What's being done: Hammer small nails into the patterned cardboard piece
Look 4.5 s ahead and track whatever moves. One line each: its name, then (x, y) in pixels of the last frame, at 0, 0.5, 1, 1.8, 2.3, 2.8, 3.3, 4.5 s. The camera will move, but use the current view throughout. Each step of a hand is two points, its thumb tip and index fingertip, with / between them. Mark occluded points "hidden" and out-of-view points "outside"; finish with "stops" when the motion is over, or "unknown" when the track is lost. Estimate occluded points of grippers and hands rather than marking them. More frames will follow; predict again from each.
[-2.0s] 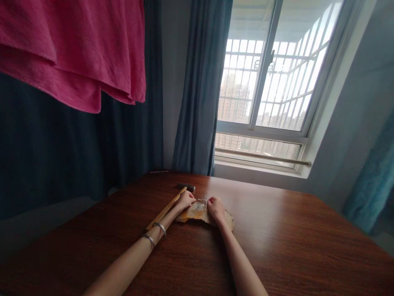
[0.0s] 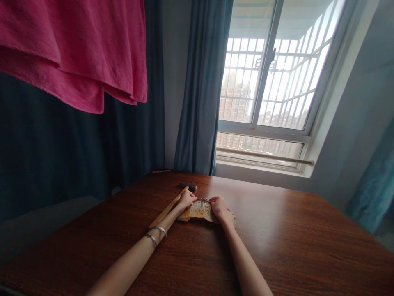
left hand: (197, 197)/(196, 201) (197, 199)/(197, 199) (201, 206)/(202, 206) (196, 198)/(196, 199) (192, 199)/(193, 202) (201, 209)/(203, 209) (203, 205)/(203, 207) unknown
right hand: (212, 201)/(208, 203) (211, 200)/(208, 200) (206, 206)/(205, 206) (210, 202)/(207, 203) (211, 205)/(208, 205) (207, 211)/(205, 210) (207, 203)/(207, 202) (210, 206)/(204, 201)

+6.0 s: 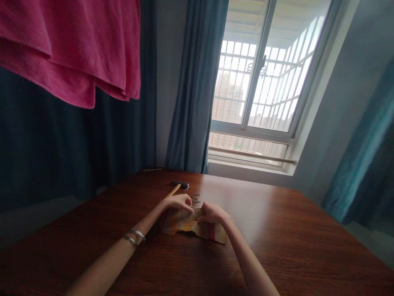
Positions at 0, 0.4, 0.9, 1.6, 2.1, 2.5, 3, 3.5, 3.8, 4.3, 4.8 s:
patterned cardboard piece: (193, 224) (200, 225) (230, 223) (229, 217) (233, 219) (233, 218) (230, 216) stops
small metal nail: hidden hidden (176, 199) (176, 199) (176, 199) (176, 199) hidden hidden hidden hidden (217, 196)
left hand: (193, 213)/(190, 210) (197, 211)/(196, 211) (222, 211)/(223, 208) (221, 205)/(221, 206) (224, 213)/(221, 209) (225, 219)/(222, 212) (196, 192)/(193, 194) (185, 195)/(182, 189) (182, 200)/(182, 190) (186, 198)/(184, 194) (217, 199)/(217, 201)
right hand: (200, 222)/(203, 213) (204, 213)/(205, 209) unknown

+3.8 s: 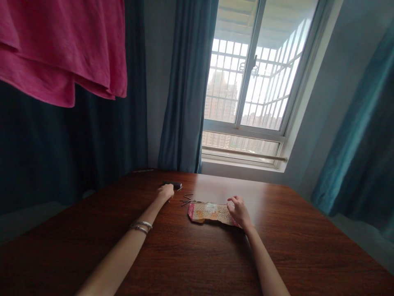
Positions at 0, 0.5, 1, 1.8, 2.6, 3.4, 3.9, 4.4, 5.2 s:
wooden-handled hammer: (174, 187) (174, 187) (174, 187) (174, 187) (174, 187) (158, 203) (168, 198) (212, 195) (225, 218)
small metal nail: hidden hidden (209, 195) (212, 203) stops
left hand: (174, 201)/(174, 191) (178, 199)/(176, 195) (209, 199)/(209, 200) (212, 202)/(212, 203) (213, 205)/(214, 205) stops
right hand: (229, 204)/(228, 201) (228, 205)/(226, 202) (226, 205)/(224, 203) (229, 206)/(226, 205) (167, 208)/(161, 202) (143, 214)/(155, 201) (161, 197)/(163, 196) (208, 194)/(206, 204) (227, 216)/(222, 226)

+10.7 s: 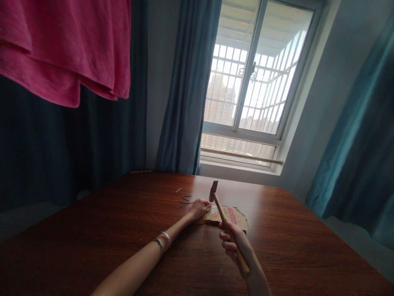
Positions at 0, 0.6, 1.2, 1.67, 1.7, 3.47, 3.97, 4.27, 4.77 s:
wooden-handled hammer: (223, 219) (223, 219) (254, 223) (256, 226) (256, 226) (257, 233) stops
left hand: (212, 205)/(211, 208) (211, 205)/(211, 207) (213, 205)/(211, 210) (213, 205)/(211, 210) (213, 205)/(211, 210) (212, 211)/(211, 210) (201, 198)/(202, 197) (178, 188)/(180, 189) (181, 190)/(180, 193)
right hand: (225, 215)/(221, 225) (224, 216)/(221, 226) (248, 222)/(252, 229) (254, 228)/(256, 235) (254, 227)/(256, 235) (227, 214)/(228, 212) stops

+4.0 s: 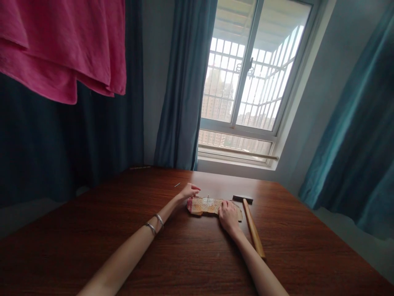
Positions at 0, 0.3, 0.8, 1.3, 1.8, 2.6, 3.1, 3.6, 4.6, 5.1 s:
small metal nail: (177, 185) (177, 185) (178, 184) (178, 186) (188, 178) (221, 197) (212, 195) (209, 197) stops
left hand: (199, 192)/(200, 191) (177, 183)/(178, 184) (179, 185)/(178, 188) (177, 188)/(177, 188) (189, 178)/(189, 179) (219, 198)/(219, 200) (203, 198)/(209, 192) (204, 199)/(209, 196) (212, 198)/(211, 199) (211, 198)/(211, 198)
right hand: (222, 207)/(222, 204) (222, 207)/(222, 204) (222, 207)/(222, 204) (222, 207)/(222, 204) (223, 202)/(221, 198) (223, 198)/(221, 198) (213, 193)/(212, 193) (212, 196)/(209, 196) (213, 199)/(212, 199) (251, 229)/(256, 230)

